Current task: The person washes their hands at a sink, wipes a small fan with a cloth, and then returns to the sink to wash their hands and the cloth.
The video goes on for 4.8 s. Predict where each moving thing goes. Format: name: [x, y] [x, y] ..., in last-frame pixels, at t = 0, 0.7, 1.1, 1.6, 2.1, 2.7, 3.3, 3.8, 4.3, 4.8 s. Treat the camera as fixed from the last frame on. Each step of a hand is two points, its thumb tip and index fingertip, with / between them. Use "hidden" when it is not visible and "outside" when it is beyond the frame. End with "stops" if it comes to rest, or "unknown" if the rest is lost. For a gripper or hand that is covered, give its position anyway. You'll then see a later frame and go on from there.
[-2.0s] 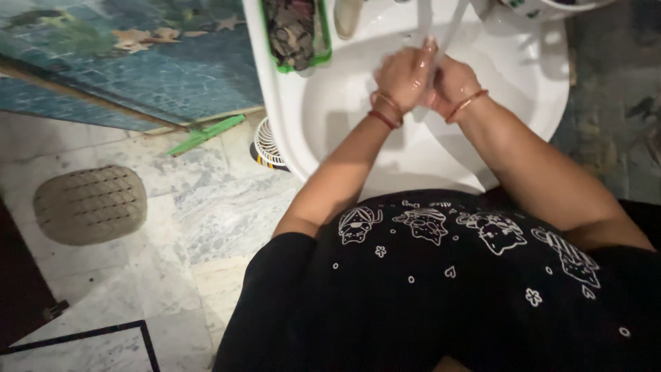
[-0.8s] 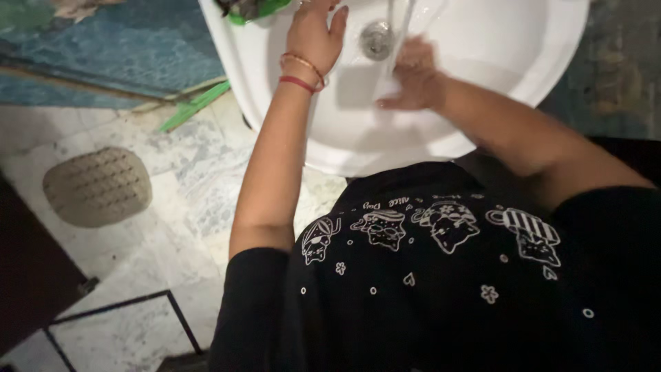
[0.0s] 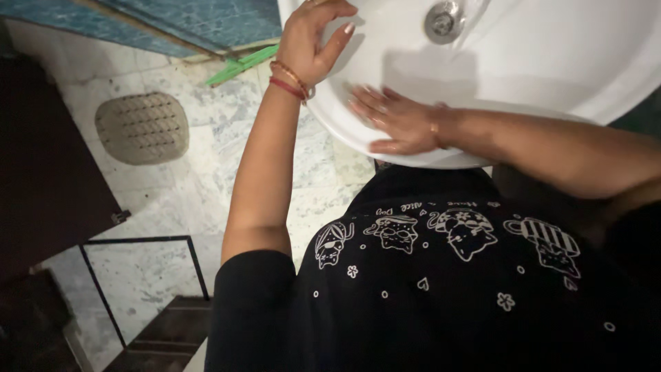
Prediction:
small grey-beige cloth: hidden [552, 105] outside outside outside outside outside outside outside outside
right hand: [369, 148]/[350, 100] [593, 119]/[576, 124] outside outside outside outside outside outside outside outside

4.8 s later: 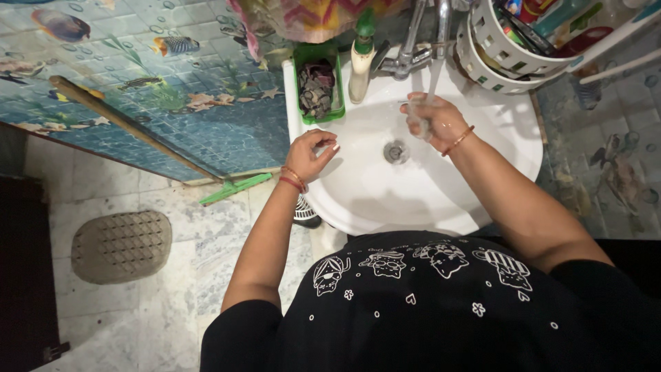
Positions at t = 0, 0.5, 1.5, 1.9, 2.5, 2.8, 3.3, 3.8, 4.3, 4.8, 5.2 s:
small grey-beige cloth: [419, 117] [437, 122] [424, 140] [420, 146] [407, 170] hidden hidden hidden hidden hidden hidden
chrome tap handle: [447, 49] [447, 49] [443, 55] [431, 54] stops
left hand: [336, 147]/[334, 139] [336, 147]/[333, 139] [336, 149]/[333, 141] [336, 147]/[332, 140] [390, 159]/[421, 162] [357, 156]/[400, 148] [388, 159]/[432, 178] [373, 156]/[396, 166] [365, 157]/[389, 164] [364, 159]/[385, 164] [397, 183]/[399, 177]
right hand: [417, 102]/[410, 98] [441, 82]/[441, 115] [434, 53]/[437, 41] [429, 121]/[420, 134] [410, 144]/[404, 161] [398, 176]/[386, 164] [398, 154]/[393, 157] [413, 134]/[417, 152] [408, 142]/[400, 142] [409, 144]/[415, 158] [409, 148]/[410, 160]

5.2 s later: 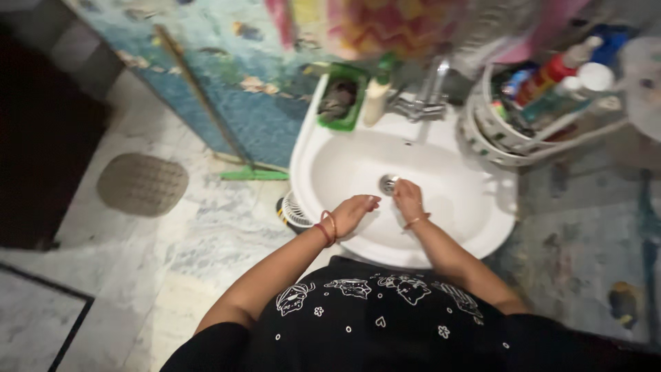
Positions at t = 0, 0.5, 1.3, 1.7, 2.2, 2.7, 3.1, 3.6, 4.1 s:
small grey-beige cloth: hidden [254, 224] outside outside outside outside outside hidden hidden
left hand: [370, 200]/[378, 201] [212, 306]/[207, 288] outside outside outside outside unknown
right hand: [399, 182]/[397, 194] [261, 232]/[252, 215] outside outside outside outside unknown

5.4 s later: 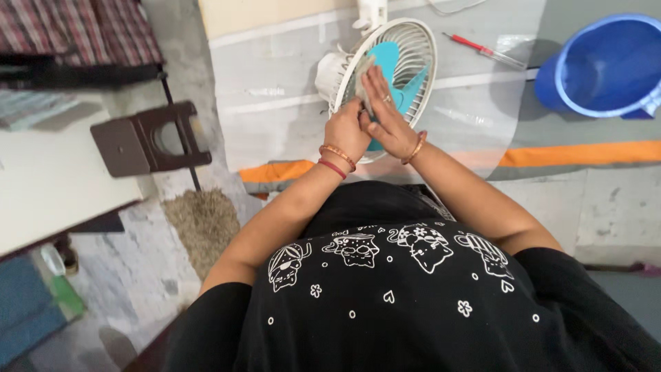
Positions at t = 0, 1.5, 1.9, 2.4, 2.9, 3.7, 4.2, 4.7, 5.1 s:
small grey-beige cloth: [365, 74] [372, 46] [396, 40] [384, 117] [419, 120] [423, 70] [383, 86] [375, 82] [403, 63]
left hand: [365, 114]/[364, 106] [370, 92]/[366, 87] [373, 99]/[365, 101] [362, 156]/[355, 159] [373, 99]/[361, 65] [362, 123]/[354, 84] [350, 108]/[345, 115] [360, 119]/[358, 96] [364, 106]/[359, 102]
right hand: [370, 122]/[366, 77] [363, 84]/[363, 45] [376, 65]/[392, 41] [381, 141]/[365, 129] [427, 119]/[420, 106] [440, 70]/[438, 50] [362, 145]/[366, 92] [361, 151]/[352, 93] [362, 89]/[374, 45]

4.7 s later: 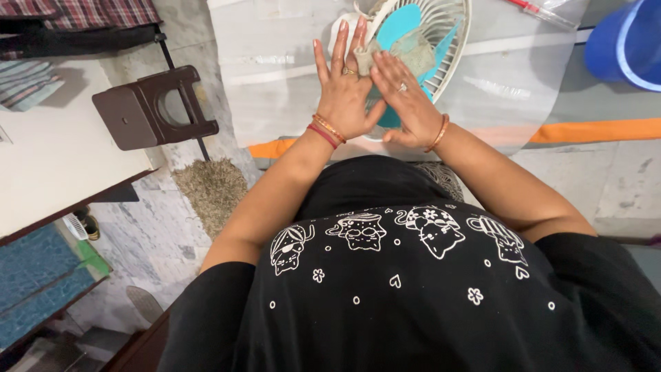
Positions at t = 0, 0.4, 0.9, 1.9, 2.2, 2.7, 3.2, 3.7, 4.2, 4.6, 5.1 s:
small grey-beige cloth: [401, 55] [434, 29] [436, 45] [414, 49] [422, 73] [410, 92] [393, 105] [369, 122] [433, 116] [418, 91] [417, 93]
white table fan with turquoise blades: [407, 62] [400, 65] [402, 72] [409, 88] [410, 90] [415, 90] [411, 94] [405, 94] [404, 96] [411, 91] [408, 92]
left hand: [381, 97]/[378, 69] [386, 81]/[379, 76] [386, 82]/[376, 86] [386, 83]/[382, 80] [390, 84]/[378, 66] [398, 76]/[400, 65] [400, 73]/[401, 64] [402, 66]/[405, 58] stops
right hand: [382, 136]/[373, 67] [385, 63]/[400, 5] [382, 54]/[394, 6] [393, 93]/[399, 58] [411, 98]/[409, 87] [408, 115]/[402, 95] [390, 110]/[392, 93] [371, 137]/[366, 127] [441, 129]/[433, 119] [421, 105]/[415, 93] [416, 109]/[408, 96]

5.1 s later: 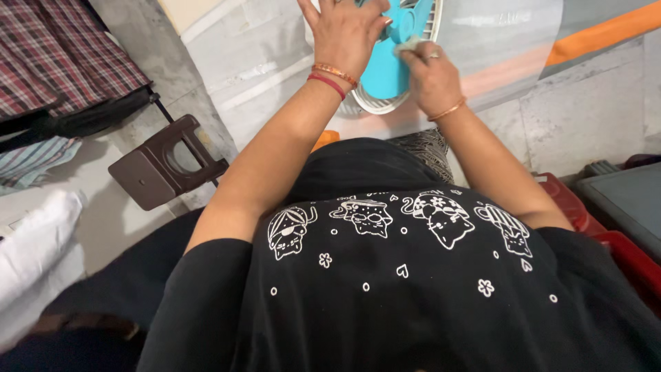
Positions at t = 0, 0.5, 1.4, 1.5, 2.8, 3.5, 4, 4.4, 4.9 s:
small grey-beige cloth: [409, 46] [407, 48] [406, 69] [412, 72] outside outside outside outside outside
white table fan with turquoise blades: [399, 25] [401, 25] [416, 25] [419, 27] [435, 46] stops
left hand: [385, 17]/[381, 5] [388, 18]/[384, 6] [387, 27]/[388, 17] [388, 28]/[389, 18] outside outside outside outside outside
right hand: [413, 64]/[401, 53] [411, 58]/[404, 50] [406, 91]/[398, 77] [412, 95]/[403, 83] outside outside outside outside outside

